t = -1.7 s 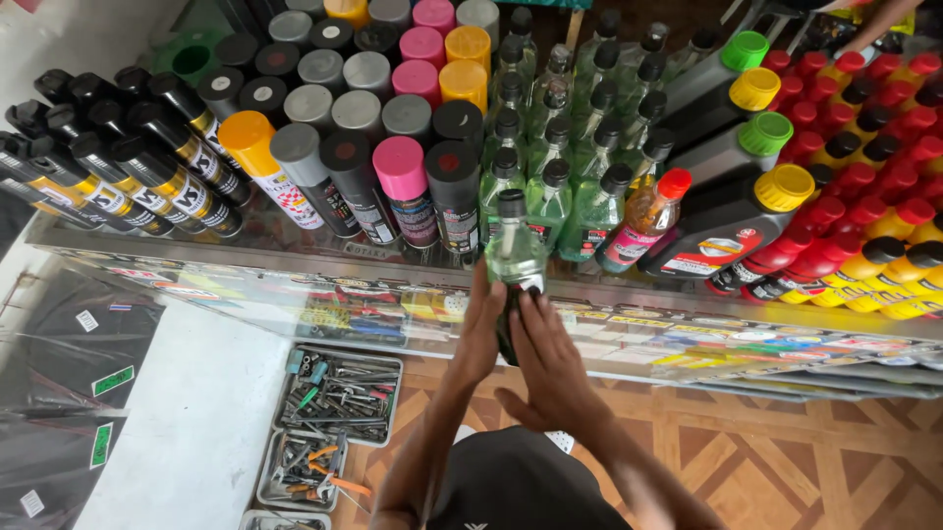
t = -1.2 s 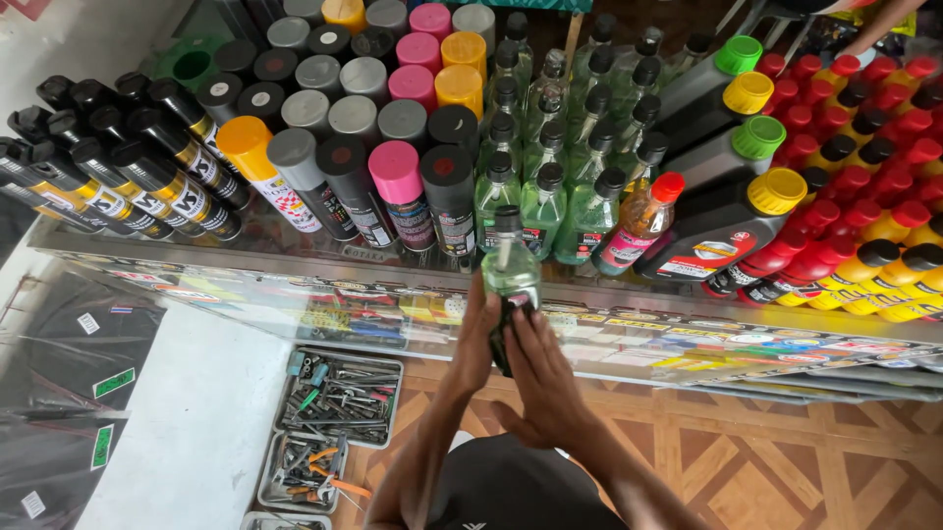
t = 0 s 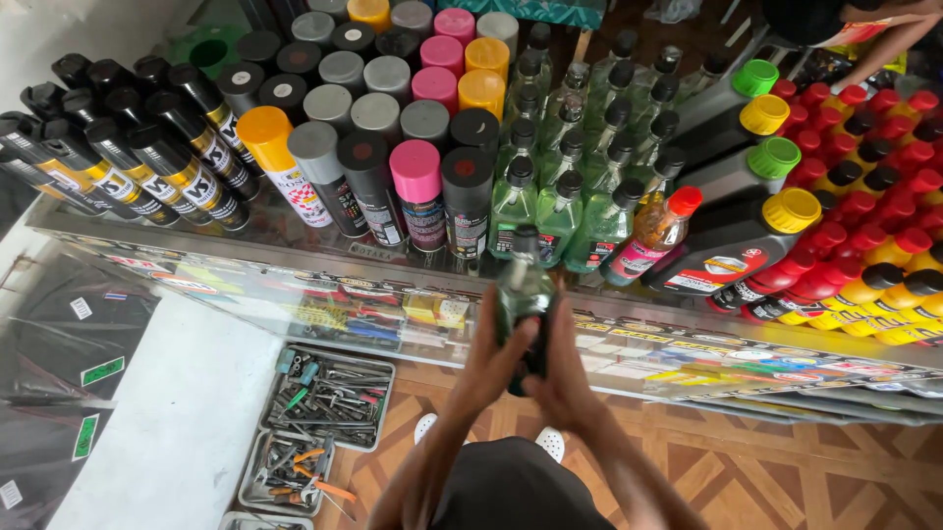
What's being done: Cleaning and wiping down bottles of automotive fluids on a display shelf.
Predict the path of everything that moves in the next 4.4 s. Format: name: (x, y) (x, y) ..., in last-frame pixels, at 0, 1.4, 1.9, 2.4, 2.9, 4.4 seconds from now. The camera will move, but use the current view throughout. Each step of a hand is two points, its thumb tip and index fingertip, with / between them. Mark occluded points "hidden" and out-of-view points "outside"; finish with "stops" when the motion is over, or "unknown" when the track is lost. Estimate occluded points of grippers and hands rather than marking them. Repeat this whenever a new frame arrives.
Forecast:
clear bottle of green fluid with black cap: (525, 312) (512, 302) (540, 304) (502, 283) (507, 307) (515, 284)
small dark wiping cloth: (539, 346) (529, 325) (567, 312) (521, 365) (531, 376) (517, 352)
left hand: (537, 318)/(503, 272) (524, 314)/(500, 278) (537, 323)/(526, 268) (530, 314)/(498, 261) (530, 339)/(512, 273) (551, 299)/(506, 236)
right hand: (525, 374)/(554, 297) (503, 393)/(531, 315) (545, 353)/(568, 258) (525, 356)/(518, 317) (532, 351)/(514, 337) (545, 329)/(530, 312)

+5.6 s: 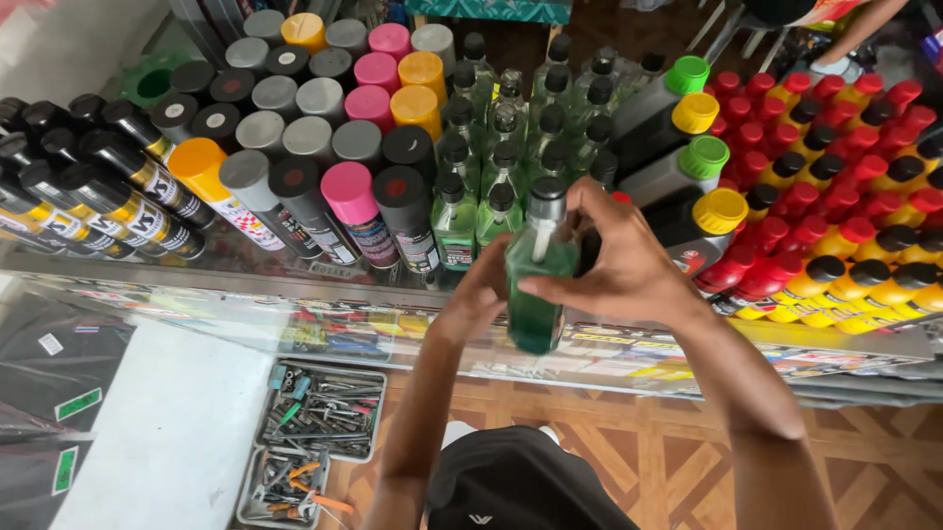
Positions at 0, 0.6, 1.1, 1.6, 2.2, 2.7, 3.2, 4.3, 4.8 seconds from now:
clear bottle of green fluid with black cap: (539, 274) (588, 143) outside outside (514, 12) (518, 69) (517, 86) (472, 58) (472, 58)
small dark wiping cloth: (586, 247) (693, 97) outside outside outside (538, 55) hidden hidden hidden
left hand: (509, 298)/(527, 230) (574, 242)/(575, 133) outside outside (518, 56)/outside (506, 108)/(525, 53) (502, 111)/(505, 87) (217, 84)/(216, 22) (405, 264)/(404, 231)
right hand: (527, 284)/(555, 223) (635, 162)/(595, 70) outside unknown

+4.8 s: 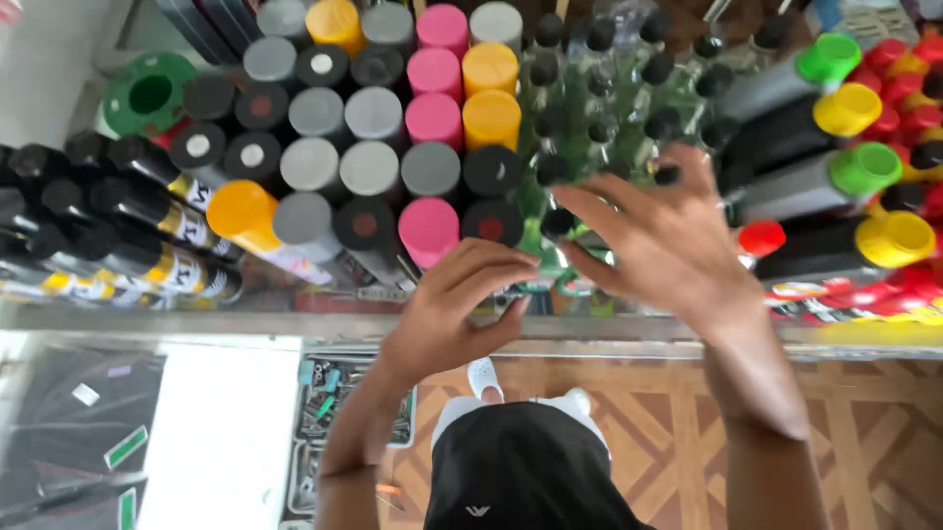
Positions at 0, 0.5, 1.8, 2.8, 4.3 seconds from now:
clear bottle of green fluid with black cap: (548, 253) (539, 277) (516, 405) (579, 412) (546, 392)
small dark wiping cloth: hidden hidden (658, 423) (632, 386) (552, 423)
left hand: (523, 308)/(532, 277) (488, 419)/(455, 443) (530, 438)/(525, 394) (587, 423)/(560, 377) (532, 402)/(520, 355)
right hand: (571, 236)/(562, 186) (554, 256)/(546, 233) (649, 427)/(667, 424) (661, 377)/(664, 366) (537, 469)/(553, 406)

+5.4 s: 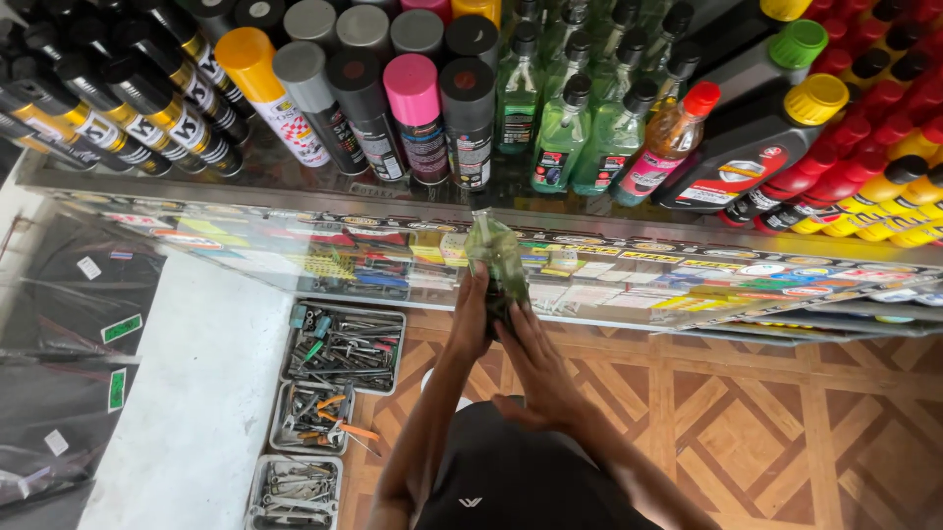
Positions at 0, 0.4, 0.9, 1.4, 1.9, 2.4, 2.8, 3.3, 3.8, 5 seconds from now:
clear bottle of green fluid with black cap: (495, 268) (509, 293) (504, 282) (506, 272) (523, 279) (519, 280) (495, 265) (499, 268) (511, 275) (510, 277)
small dark wiping cloth: (501, 306) (509, 234) (530, 289) (518, 284) (541, 275) (542, 288) (516, 301) (509, 264) (527, 246) (536, 288)
left hand: (489, 261)/(494, 248) (504, 276)/(518, 272) (518, 269)/(477, 252) (506, 267)/(491, 247) (520, 281)/(517, 256) (537, 276)/(519, 253) (486, 252)/(472, 243) (494, 262)/(501, 262) (517, 277)/(505, 254) (500, 262)/(494, 252)
right hand: (488, 394)/(498, 321) (495, 327)/(510, 248) (510, 355)/(532, 275) (502, 373)/(517, 295) (507, 330)/(539, 249) (518, 338)/(543, 266) (496, 379)/(515, 304) (494, 352)/(508, 271) (506, 335)/(523, 260) (513, 353)/(537, 270)

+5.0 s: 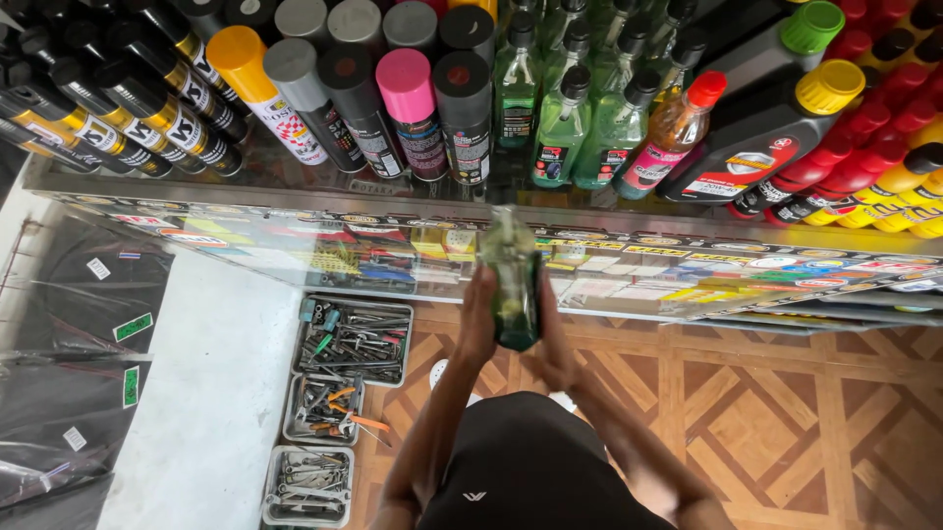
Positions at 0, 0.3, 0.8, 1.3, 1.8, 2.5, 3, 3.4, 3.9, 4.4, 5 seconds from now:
clear bottle of green fluid with black cap: (511, 275) (514, 271) (521, 269) (526, 270) (513, 268) (538, 277) (512, 273) (488, 263) (510, 267) (506, 265) (520, 270)
small dark wiping cloth: (536, 287) (525, 246) (549, 318) (558, 251) (546, 235) (563, 225) (541, 275) (527, 290) (526, 233) (556, 303) (563, 215)
left hand: (501, 260)/(496, 249) (502, 266)/(497, 247) (511, 266)/(497, 236) (551, 293)/(509, 242) (513, 289)/(494, 242) (559, 284)/(515, 246) (503, 267)/(501, 246) (506, 283)/(475, 240) (516, 274)/(497, 239) (527, 287)/(500, 253) (539, 303)/(512, 254)
right hand: (513, 354)/(537, 269) (504, 348)/(524, 267) (518, 339)/(545, 284) (527, 326)/(557, 246) (510, 333)/(530, 256) (535, 327)/(556, 232) (518, 364)/(536, 268) (500, 376)/(517, 307) (513, 327)/(537, 236) (549, 302)/(554, 274) (530, 276)/(543, 229)

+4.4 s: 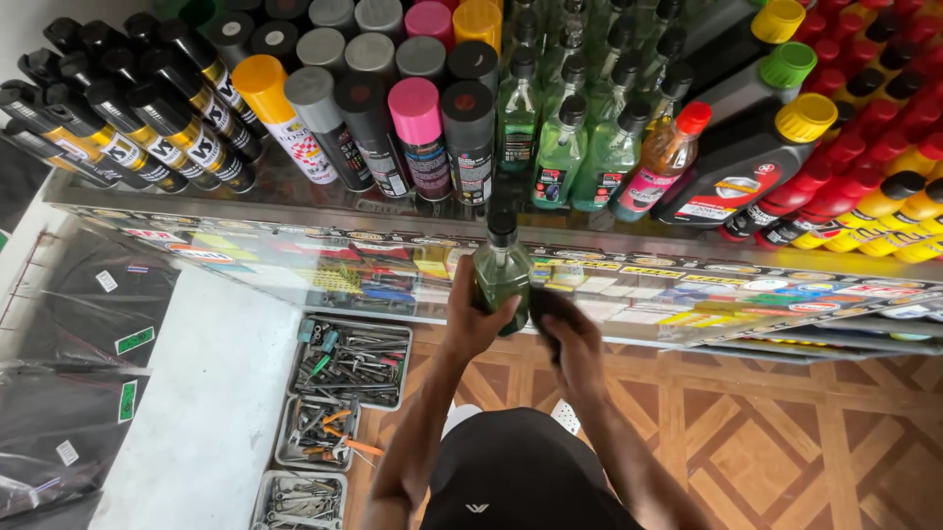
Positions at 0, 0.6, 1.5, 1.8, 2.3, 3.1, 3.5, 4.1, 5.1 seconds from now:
clear bottle of green fluid with black cap: (502, 275) (516, 280) (493, 253) (504, 256) (527, 289) (515, 157) (512, 146) (508, 141) (513, 136)
small dark wiping cloth: (550, 314) (557, 228) (548, 276) (558, 263) (574, 270) (542, 156) (537, 146) hidden hidden
left hand: (522, 297)/(496, 263) (533, 313)/(508, 266) (479, 254)/(493, 232) (484, 251)/(510, 210) (512, 309)/(549, 235) (515, 182)/(501, 127) (512, 169)/(494, 133) (508, 153)/(511, 45) (509, 155)/(516, 50)
right hand: (544, 313)/(548, 286) (525, 285)/(538, 240) (544, 268)/(543, 230) (540, 265)/(537, 202) (531, 307)/(520, 262) (523, 171)/(523, 120) (518, 157)/(529, 98) (529, 135)/(535, 58) (554, 105)/(539, 51)

